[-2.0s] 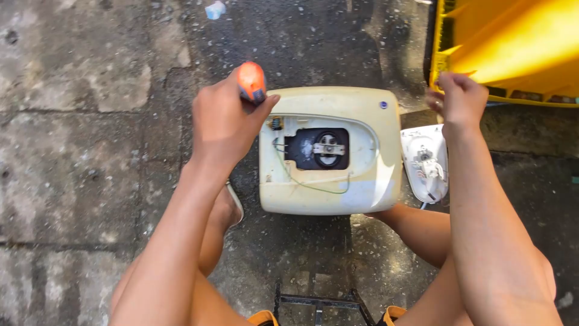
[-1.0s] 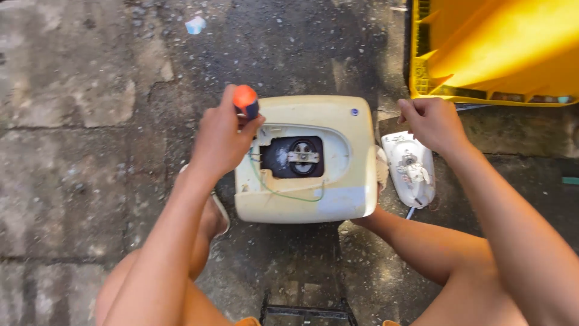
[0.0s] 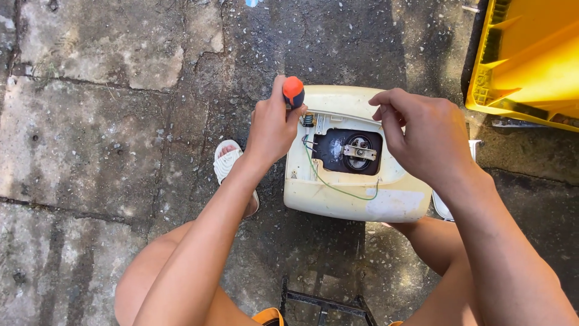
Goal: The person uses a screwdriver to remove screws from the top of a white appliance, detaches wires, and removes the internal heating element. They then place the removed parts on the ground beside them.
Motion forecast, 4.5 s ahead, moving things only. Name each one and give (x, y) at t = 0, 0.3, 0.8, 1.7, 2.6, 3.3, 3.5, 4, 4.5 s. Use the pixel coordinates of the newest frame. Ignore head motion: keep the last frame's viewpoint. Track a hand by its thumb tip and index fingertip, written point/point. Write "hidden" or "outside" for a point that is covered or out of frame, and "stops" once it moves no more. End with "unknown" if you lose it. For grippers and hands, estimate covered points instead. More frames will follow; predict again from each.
orange and blue screwdriver: (295, 97) (292, 97) (301, 114) (300, 110) hidden (304, 117) (300, 117) (308, 114) (307, 111)
left hand: (301, 109)/(290, 90) (300, 108)/(287, 93) (312, 121)/(290, 121) (304, 121)/(302, 111) (304, 114)/(296, 122) (313, 122)/(304, 115) (316, 111)/(303, 106) (308, 123)/(305, 115) (311, 124)/(302, 122)
right hand: (387, 110)/(373, 106) (396, 114)/(381, 112) (372, 113)/(357, 109) (298, 112)/(313, 107) (293, 114)/(320, 109) (284, 131)/(321, 116) (311, 118)/(314, 112) (286, 116)/(318, 101) (315, 123)/(311, 135)

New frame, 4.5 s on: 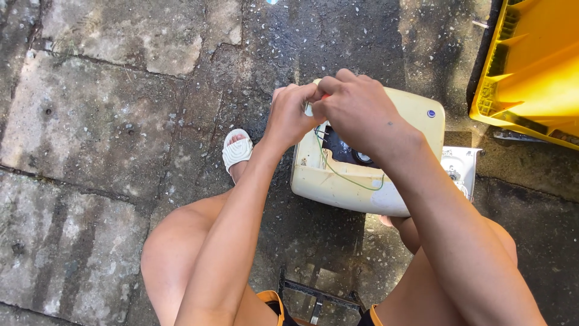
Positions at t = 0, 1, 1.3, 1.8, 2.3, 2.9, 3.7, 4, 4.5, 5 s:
left hand: (325, 112)/(317, 109) (329, 105)/(326, 95) (325, 117)/(325, 105) (323, 113)/(330, 94) (329, 120)/(329, 104) (330, 120)/(324, 93) (321, 106)/(321, 98) (324, 114)/(321, 106) (332, 118)/(328, 102) (328, 112)/(324, 102)
right hand: (331, 108)/(326, 120) (323, 98)/(347, 96) (333, 112)/(327, 120) (323, 110)/(338, 103) (345, 100)/(325, 99) (334, 106)/(334, 95) (315, 96)/(344, 89) (335, 118)/(328, 102) (328, 116)/(338, 90) (323, 107)/(340, 94)

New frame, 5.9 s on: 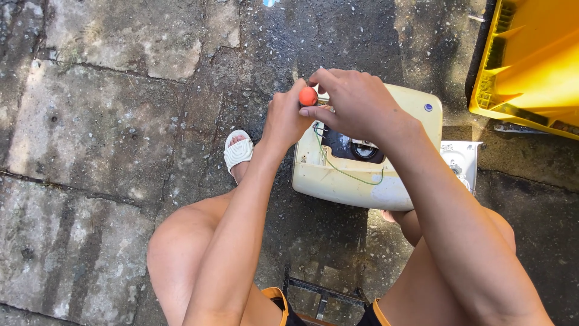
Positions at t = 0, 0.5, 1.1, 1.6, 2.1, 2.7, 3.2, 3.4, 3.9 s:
orange and blue screwdriver: (308, 97) (280, 77) (254, 35) (353, 50) (374, 55) (371, 48) (369, 47) stops
small black clamp with screws: hidden (317, 97) (366, 74) (399, 57) (418, 55) (419, 49) (421, 43) stops
left hand: (315, 111)/(305, 101) (313, 76)/(289, 87) (266, 6)/(264, 27) (406, 67)/(398, 45) (427, 64)/(420, 44) (428, 59)/(423, 42) (426, 52)/(422, 35) stops
right hand: (309, 111)/(316, 89) (325, 117)/(326, 95) (364, 80)/(360, 73) (401, 63)/(403, 53) (425, 48)/(419, 56) (435, 43)/(423, 54) (422, 52)/(429, 45) (423, 52)/(433, 49) (421, 51)/(429, 42)

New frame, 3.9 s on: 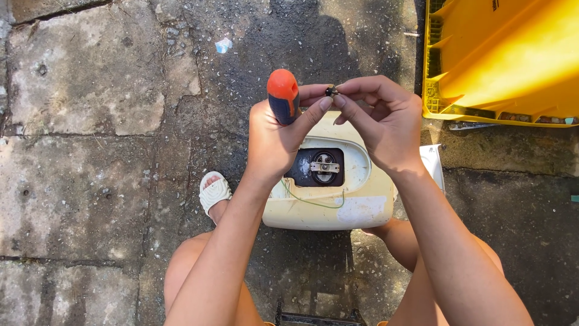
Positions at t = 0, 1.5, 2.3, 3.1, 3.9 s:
orange and blue screwdriver: (283, 103) (304, 114) (238, 101) (369, 163) (309, 135)
small black clamp with screws: (330, 91) (449, 146) hidden hidden hidden
white cable with green wire: (298, 198) (298, 198) (298, 198) (298, 198) (278, 165)
left hand: (336, 101)/(329, 87) (337, 100)/(338, 102) (260, 76)/(261, 90) (285, 163)/(279, 154) (277, 164)/(272, 172)
right hand: (336, 99)/(341, 91) (447, 148)/(444, 154) (430, 152)/(432, 151) (379, 135)/(374, 137) (296, 144)/(304, 120)

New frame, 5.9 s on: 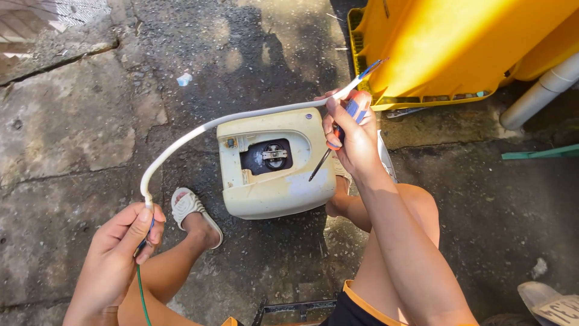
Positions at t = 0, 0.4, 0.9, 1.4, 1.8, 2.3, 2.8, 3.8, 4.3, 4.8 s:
orange and blue screwdriver: (339, 134) (530, 124) (446, 202) (413, 248) (419, 243) (428, 237) (439, 207) (337, 98) (366, 76) (396, 240)
white cable with green wire: (213, 123) (379, 57) (486, 165) (440, 212) (430, 207) (433, 193) (406, 157) (402, 173) stops
left hand: (149, 212)/(165, 225) (228, 160)/(233, 138) (251, 193)/(254, 184) (262, 199)/(266, 189) (255, 203)/(260, 195) (241, 204)/(247, 196) (240, 201)/(246, 194) (236, 155)/(238, 149) (255, 149)/(256, 133) (248, 164)/(249, 153)
right hand: (330, 99)/(332, 102) (553, 79)/(549, 88) (460, 208)/(449, 201) (420, 257)/(414, 246) (398, 247)/(401, 238) (426, 223)/(429, 220) (430, 205)/(429, 202) (356, 79)/(356, 78) (395, 75)/(400, 75) (383, 248)/(385, 249)

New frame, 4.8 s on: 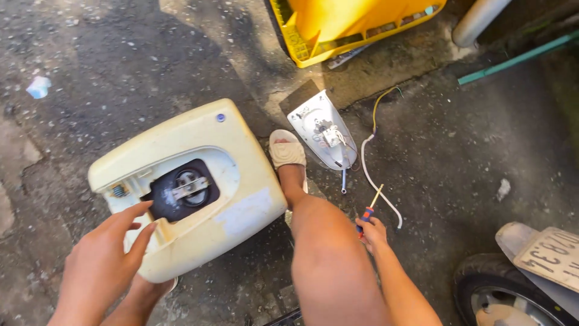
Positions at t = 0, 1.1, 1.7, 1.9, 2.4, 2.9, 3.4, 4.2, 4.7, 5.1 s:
orange and blue screwdriver: (368, 213) (375, 196) hidden hidden hidden hidden hidden hidden hidden hidden
metal socket wrench: (344, 179) (344, 188) (236, 147) (183, 189) (182, 188) (177, 191) (182, 185) (171, 187) (162, 187) (177, 183)
left hand: (150, 229)/(150, 204) (159, 210)/(156, 186) (123, 207)/(120, 188) (121, 209)/(122, 189) (92, 219)/(90, 199) (109, 223)/(110, 202) (189, 190)/(194, 177) (188, 183)/(184, 190) (184, 183)/(181, 190) (185, 182)/(189, 182)
right hand: (357, 220)/(359, 220) (342, 204)/(342, 205) (268, 136)/(259, 142) (207, 172)/(209, 173) (199, 170)/(200, 171) (193, 175)/(198, 176) (194, 177)/(200, 172) (176, 185)/(179, 184) (171, 182)/(174, 184) (187, 181)/(197, 175)

